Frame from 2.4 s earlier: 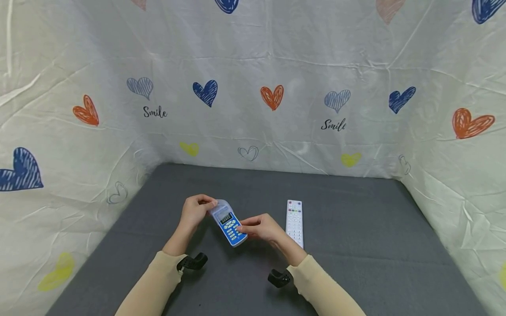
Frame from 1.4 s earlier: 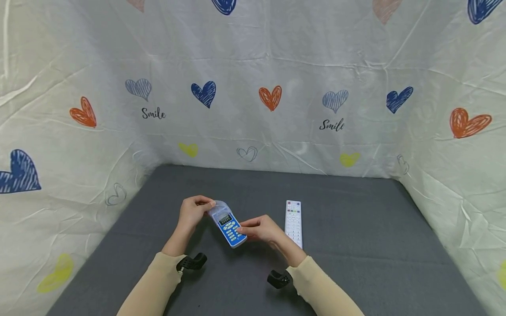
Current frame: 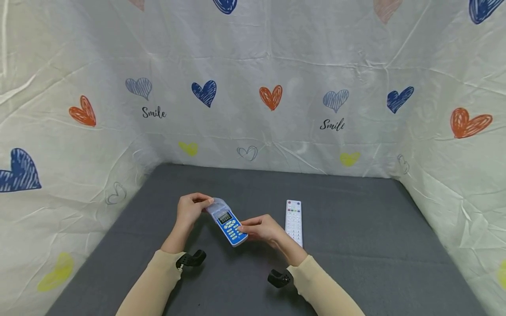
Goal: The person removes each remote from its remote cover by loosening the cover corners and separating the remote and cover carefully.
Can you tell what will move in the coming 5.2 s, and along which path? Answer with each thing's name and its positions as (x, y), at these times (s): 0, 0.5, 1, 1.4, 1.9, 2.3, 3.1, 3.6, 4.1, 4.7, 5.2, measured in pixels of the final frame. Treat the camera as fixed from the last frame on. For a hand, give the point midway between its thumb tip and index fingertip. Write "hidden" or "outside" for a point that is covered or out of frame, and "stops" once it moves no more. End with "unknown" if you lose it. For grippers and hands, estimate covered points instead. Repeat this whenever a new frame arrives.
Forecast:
blue and white remote: (232, 228) (232, 228) (232, 229) (232, 229) (233, 230) (233, 230) (239, 222) stops
short translucent remote cover: (218, 207) (218, 207) (217, 207) (217, 207) (217, 206) (216, 206) (204, 207) (210, 209) (215, 213) (218, 208) (216, 211)
left hand: (199, 197) (199, 198) (198, 197) (199, 197) (198, 197) (198, 197) (186, 197) (193, 198) (202, 201) stops

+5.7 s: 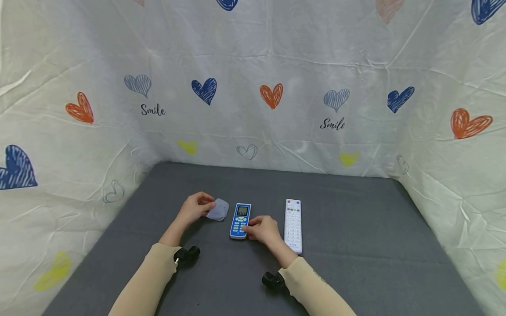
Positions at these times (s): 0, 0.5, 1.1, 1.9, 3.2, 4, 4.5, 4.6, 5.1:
long white remote: (293, 226) (293, 226) (293, 226) (293, 226) (295, 214) (297, 202) (301, 206) (301, 209) (296, 222)
long translucent remote cover: (293, 226) (293, 226) (293, 226) (293, 226) (295, 214) (297, 202) (301, 206) (301, 209) (296, 222)
left hand: (201, 200) (206, 188) (245, 192) (270, 217) (273, 209) (274, 201) (274, 205) (274, 206) (274, 211)
right hand: (231, 224) (239, 217) (270, 208) (285, 219) (286, 208) (287, 201) (292, 205) (293, 204) (286, 214)

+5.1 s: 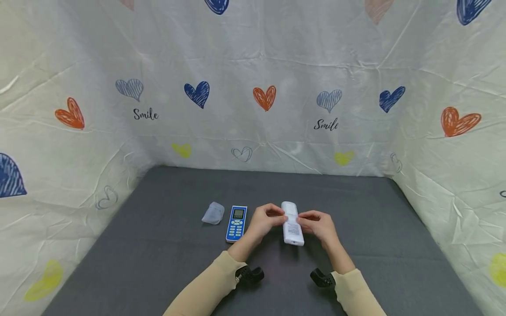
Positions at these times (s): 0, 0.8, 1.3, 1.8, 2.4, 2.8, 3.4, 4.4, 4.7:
left hand: (270, 213) (267, 219) (268, 221) (267, 222) (267, 214) (267, 207) (270, 205) (272, 199) (274, 198)

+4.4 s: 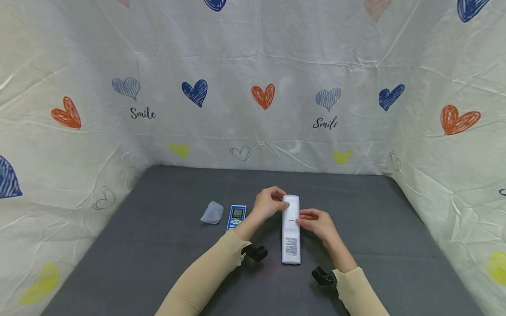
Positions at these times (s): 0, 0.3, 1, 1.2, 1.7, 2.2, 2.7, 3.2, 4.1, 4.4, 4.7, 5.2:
right hand: (282, 214) (283, 209) (287, 197) (286, 197) (285, 200) (286, 201) (287, 201) (289, 200) stops

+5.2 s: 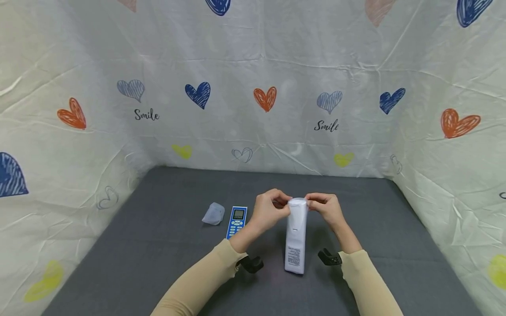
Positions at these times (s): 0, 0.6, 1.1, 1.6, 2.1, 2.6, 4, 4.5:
long white remote: (296, 236) (294, 238) (294, 232) (296, 220) stops
long translucent remote cover: (296, 236) (294, 237) (294, 232) (296, 219) (295, 220) (295, 222) (293, 233) (293, 234)
left hand: (275, 202) (274, 200) (274, 196) (276, 192) (273, 194) (272, 195) (269, 215) (270, 218)
right hand: (289, 199) (289, 201) (291, 199) (292, 194) (289, 196) (289, 200) (288, 222) (288, 225)

